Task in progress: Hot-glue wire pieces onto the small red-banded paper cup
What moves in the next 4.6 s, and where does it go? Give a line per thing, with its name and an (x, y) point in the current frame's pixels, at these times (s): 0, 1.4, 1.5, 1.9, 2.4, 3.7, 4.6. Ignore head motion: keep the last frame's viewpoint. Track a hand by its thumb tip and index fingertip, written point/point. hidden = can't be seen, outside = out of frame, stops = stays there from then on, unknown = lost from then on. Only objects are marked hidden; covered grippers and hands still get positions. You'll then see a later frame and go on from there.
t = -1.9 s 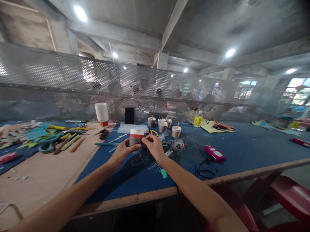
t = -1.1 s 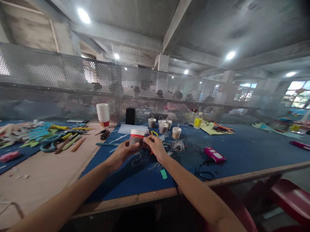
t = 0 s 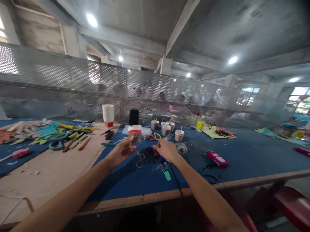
blue hot glue gun: (152, 151) (157, 139) (156, 140) stops
right hand: (153, 147)/(157, 149) (153, 144)/(153, 146) (152, 146)/(153, 146) (151, 147)/(152, 143) (151, 148)/(153, 144) stops

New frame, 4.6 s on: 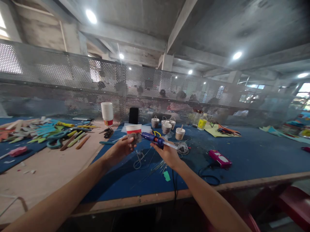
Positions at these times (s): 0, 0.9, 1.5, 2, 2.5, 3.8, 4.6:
blue hot glue gun: (154, 139) (155, 138) (155, 138) (155, 138) (158, 137) (150, 150) (151, 151)
left hand: (135, 139)/(134, 138) (134, 139)/(133, 138) (132, 139)/(135, 136) (132, 138)/(135, 136) (130, 138)/(133, 134) (136, 139)/(136, 133) (138, 140)/(140, 134)
right hand: (152, 145)/(154, 142) (153, 144)/(155, 140) (153, 143)/(156, 140) (153, 143)/(155, 140) (155, 141)/(156, 139) (150, 146)/(153, 145) (148, 133)/(148, 135)

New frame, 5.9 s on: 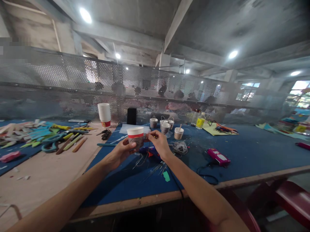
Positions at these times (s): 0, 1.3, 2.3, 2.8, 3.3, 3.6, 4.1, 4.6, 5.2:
right hand: (147, 135)/(149, 137) (146, 136)/(148, 138) (145, 136)/(147, 138) (145, 136)/(147, 138) (145, 137)/(147, 138) (145, 137)/(148, 138) (146, 136)/(148, 137) (144, 138)/(144, 140) (140, 144)/(140, 142)

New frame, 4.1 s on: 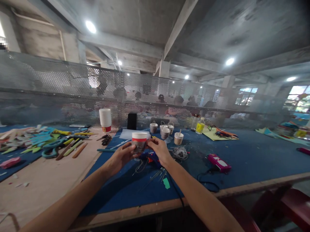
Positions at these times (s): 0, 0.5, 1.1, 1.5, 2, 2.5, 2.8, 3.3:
small red-banded paper cup: (139, 142) (137, 143) (131, 140) stops
blue hot glue gun: (152, 157) (152, 157) (152, 157) (152, 157) (150, 157) (155, 138) (159, 133) (157, 139)
left hand: (136, 146)/(141, 141) (139, 148)/(142, 142) (134, 143)/(135, 141) (133, 142)/(131, 143) (132, 143)/(131, 143) (130, 141)/(129, 142) (130, 142)/(130, 143) (131, 144)/(133, 141)
right hand: (147, 141)/(148, 143) (144, 143)/(144, 145) (140, 149)/(140, 147) (138, 151)/(138, 150) (152, 160)/(160, 162) (158, 142)/(161, 141) (160, 139)/(162, 141) (153, 145)/(152, 148)

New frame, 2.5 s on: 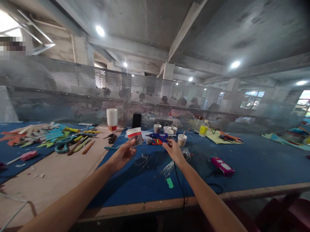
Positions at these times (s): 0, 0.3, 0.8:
right hand: (162, 143)/(165, 141) (165, 139)/(166, 141) (158, 145)/(156, 148)

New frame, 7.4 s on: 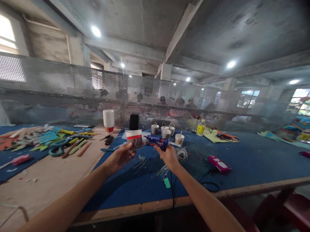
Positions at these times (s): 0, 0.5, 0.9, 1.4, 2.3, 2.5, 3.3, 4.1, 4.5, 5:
small red-banded paper cup: (135, 139) (134, 139) (133, 138) (134, 138) (136, 140) (137, 140) (137, 141) (139, 143) stops
blue hot glue gun: (158, 141) (157, 142) (154, 149) (154, 153) (151, 153) stops
right hand: (155, 145)/(156, 150) (158, 145)/(159, 150) (155, 151)/(161, 157) (157, 154)/(161, 154) (148, 139)/(147, 143) (148, 139)/(147, 143) (148, 141)/(148, 144) stops

